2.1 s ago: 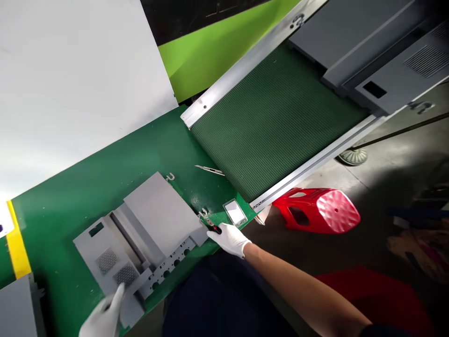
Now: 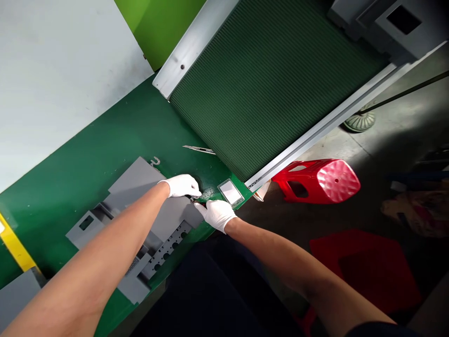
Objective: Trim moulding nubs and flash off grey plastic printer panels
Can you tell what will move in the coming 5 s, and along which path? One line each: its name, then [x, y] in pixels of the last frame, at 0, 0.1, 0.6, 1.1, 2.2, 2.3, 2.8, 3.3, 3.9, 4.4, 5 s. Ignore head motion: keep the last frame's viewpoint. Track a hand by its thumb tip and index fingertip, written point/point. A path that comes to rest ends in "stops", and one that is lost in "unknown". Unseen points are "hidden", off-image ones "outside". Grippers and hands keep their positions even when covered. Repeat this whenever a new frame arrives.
red and black side cutters: [197, 202] [197, 202] [197, 202] [201, 197] [166, 178] [167, 178] [169, 178] [169, 176] [169, 178] [166, 175] [168, 170]
hook-shaped grey plastic nub: [193, 197] [193, 196] [194, 196] [197, 186] hidden hidden hidden hidden hidden hidden hidden
left hand: [202, 196]/[195, 199] [201, 195]/[195, 198] [201, 196]/[195, 198] [201, 182]/[197, 184] [159, 161]/[157, 165] [159, 161]/[157, 165] [158, 161]/[158, 166] [158, 160]/[156, 165] [158, 160]/[157, 165] [159, 160]/[156, 165] [160, 152]/[157, 157]
right hand: [196, 205]/[209, 210] [196, 204]/[209, 210] [195, 204]/[207, 210] [198, 199]/[207, 210] [157, 176]/[168, 182] [157, 176]/[169, 182] [157, 174]/[168, 183] [158, 173]/[169, 181] [158, 174]/[172, 182] [155, 171]/[167, 181] [159, 166]/[171, 178]

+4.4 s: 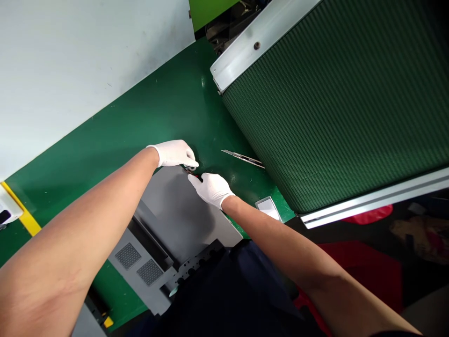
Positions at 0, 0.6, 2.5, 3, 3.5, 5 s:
grey plastic printer panel: [165, 232] [165, 232] hidden hidden [117, 332] outside
red and black side cutters: [196, 176] [198, 170] [219, 182] stops
slim metal craft knife: [244, 158] [244, 158] [244, 158] [243, 158] [216, 158] outside
hook-shaped grey plastic nub: [191, 168] [194, 159] hidden hidden hidden hidden
left hand: [198, 166]/[192, 169] [201, 157]/[195, 160] unknown
right hand: [190, 176]/[200, 186] [195, 171]/[205, 183] [315, 238]/[302, 240] [236, 180]/[235, 169] [223, 171]/[220, 170] unknown

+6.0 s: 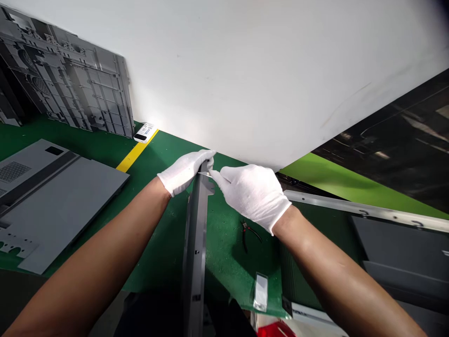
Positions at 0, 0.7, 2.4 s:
right hand: [216, 174]/[228, 184] [216, 176]/[228, 185] [215, 182]/[231, 201]

